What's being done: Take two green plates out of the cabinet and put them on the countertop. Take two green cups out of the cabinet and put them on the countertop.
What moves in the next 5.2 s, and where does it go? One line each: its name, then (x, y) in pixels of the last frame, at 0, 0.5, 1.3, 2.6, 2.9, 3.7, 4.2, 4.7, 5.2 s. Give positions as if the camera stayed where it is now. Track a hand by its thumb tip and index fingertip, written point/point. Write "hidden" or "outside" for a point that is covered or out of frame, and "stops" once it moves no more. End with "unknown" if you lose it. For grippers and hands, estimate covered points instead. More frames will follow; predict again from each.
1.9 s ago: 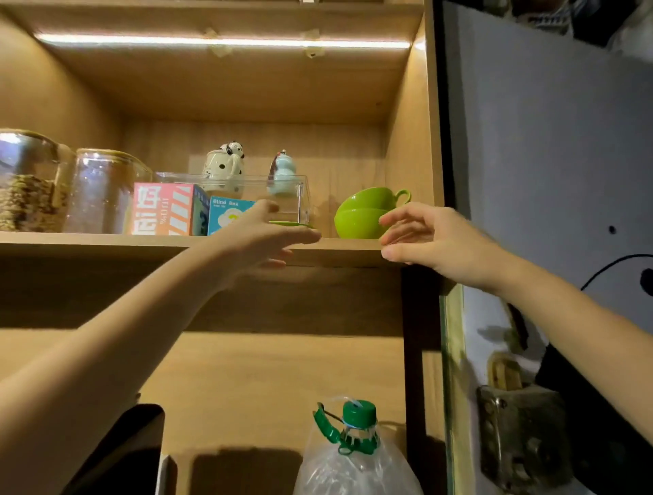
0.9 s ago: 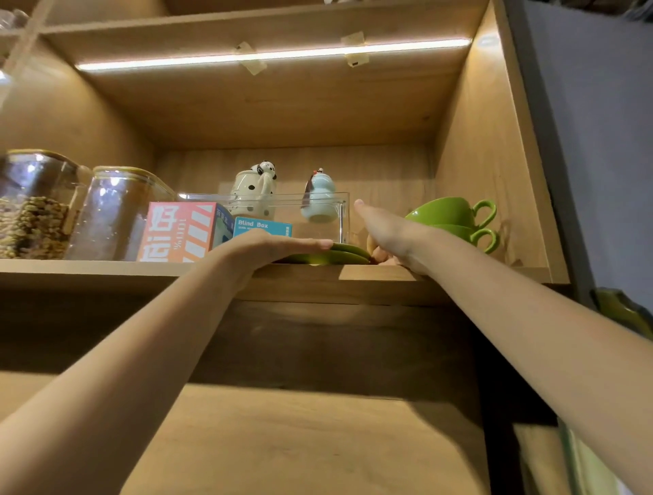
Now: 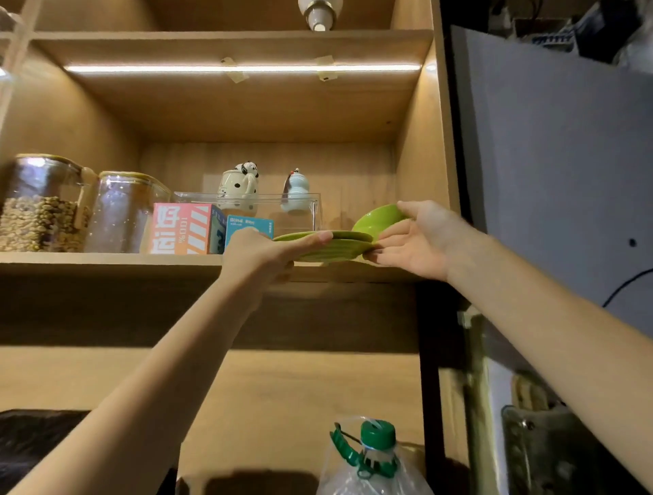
green saucer: (324, 238) outside outside outside outside stops
green saucer: (324, 250) outside outside outside outside stops
left hand: (338, 232)/(301, 246) outside/(288, 447) unknown
right hand: (391, 208)/(376, 239) (422, 480)/(409, 474) outside outside outside (442, 411)/(424, 388) (464, 210)/(451, 204) (427, 202)/(425, 223) (427, 208)/(415, 226)

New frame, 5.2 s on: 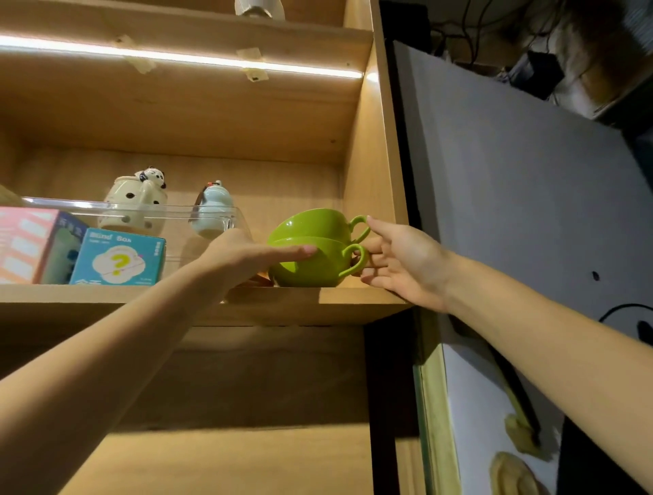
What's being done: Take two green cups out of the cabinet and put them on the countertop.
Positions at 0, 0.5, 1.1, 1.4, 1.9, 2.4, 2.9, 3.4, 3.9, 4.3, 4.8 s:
green cup: (311, 226) (290, 199) outside hidden hidden hidden hidden hidden hidden hidden hidden
green cup: (309, 262) (284, 253) hidden hidden hidden hidden hidden hidden hidden hidden hidden
left hand: (325, 245)/(280, 265) (308, 229)/(273, 256) unknown
right hand: (365, 222)/(354, 251) (375, 193)/(340, 228) outside unknown

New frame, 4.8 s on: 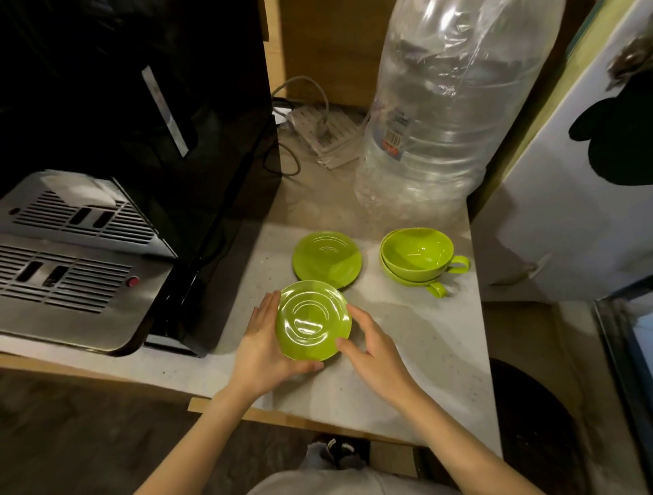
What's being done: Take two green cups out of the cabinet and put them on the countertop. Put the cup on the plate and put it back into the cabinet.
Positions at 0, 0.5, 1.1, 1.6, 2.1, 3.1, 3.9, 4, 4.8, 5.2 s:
green cup: (417, 251) (417, 251) (417, 251) (416, 250) (412, 233) (328, 247) stops
green cup: (413, 275) (413, 275) (413, 275) (413, 275) (413, 275) (413, 275) (413, 275) (413, 275) (416, 257) (390, 242)
left hand: (325, 365)/(280, 290) (322, 373)/(285, 298) (392, 296)/(368, 243) (418, 278)/(394, 256) (407, 261)/(389, 246) (323, 275)/(310, 257) (409, 263)/(385, 230) (407, 254)/(392, 241) (397, 272)/(406, 265) (369, 262)/(362, 246)
right hand: (335, 337)/(343, 301) (334, 343)/(343, 310) (439, 274)/(438, 250) (463, 257)/(458, 259) (456, 240)/(452, 244) (361, 261)/(359, 263) (454, 252)/(441, 255) (467, 263)/(454, 270) (445, 282)/(436, 283) (424, 277)/(413, 274)

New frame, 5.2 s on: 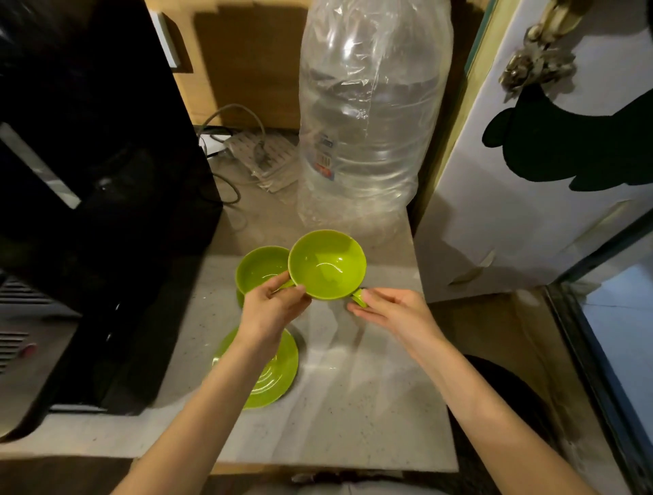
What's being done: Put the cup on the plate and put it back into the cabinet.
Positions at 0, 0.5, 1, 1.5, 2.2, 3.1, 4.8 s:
green saucer: (260, 368) (260, 368) (260, 368) (260, 368) (263, 369) (362, 137) hidden
green cup: (326, 264) (245, 333) (250, 350) (252, 353) (258, 350) (367, 73) hidden
left hand: (307, 288)/(301, 271) (221, 366)/(221, 342) (227, 384)/(221, 361) (192, 376)/(201, 368) (235, 391)/(231, 387) (306, 123)/(321, 123) unknown
right hand: (362, 297)/(354, 293) (286, 362)/(276, 361) (286, 375)/(284, 367) (302, 346)/(302, 355) (294, 360)/(299, 356) (439, 123)/(439, 126) unknown

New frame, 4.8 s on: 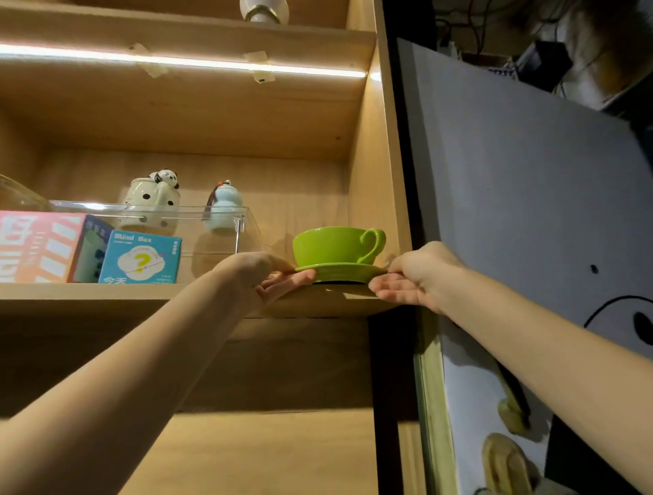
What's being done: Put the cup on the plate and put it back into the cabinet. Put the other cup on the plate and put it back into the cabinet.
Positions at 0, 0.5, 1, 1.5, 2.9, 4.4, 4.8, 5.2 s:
green saucer: (340, 272) (339, 273) (337, 275) (333, 279) hidden hidden (311, 276) (311, 276)
green saucer: hidden hidden hidden hidden hidden hidden outside (176, 304)
green cup: hidden hidden hidden hidden hidden hidden outside (173, 252)
right hand: (387, 273)/(376, 278) (375, 286)/(377, 247) (353, 312)/(371, 258) (363, 331)/(370, 264) unknown

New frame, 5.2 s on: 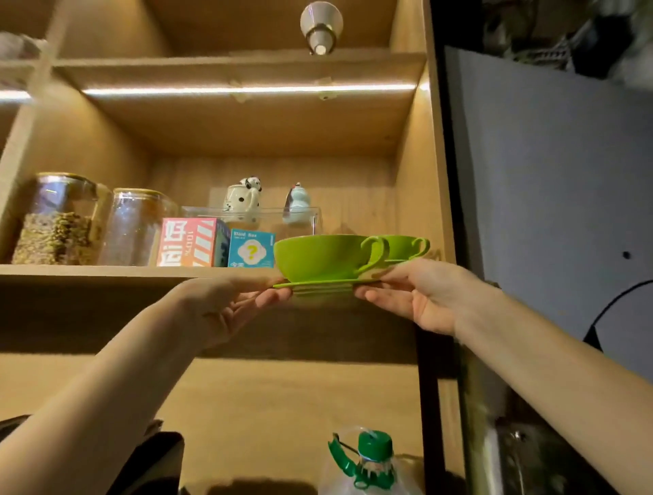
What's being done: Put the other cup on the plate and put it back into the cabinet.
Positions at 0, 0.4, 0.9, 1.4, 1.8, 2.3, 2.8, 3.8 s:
green saucer: (326, 285) (322, 246) (315, 260) stops
green cup: (321, 257) (320, 221) (314, 240) (316, 246) stops
right hand: (376, 280)/(367, 280) (356, 246)/(349, 249) (349, 261)/(343, 263) (360, 266)/(348, 271) (326, 290)/(337, 252) (323, 283)/(333, 253) (319, 285)/(327, 249) (377, 269)/(375, 244)

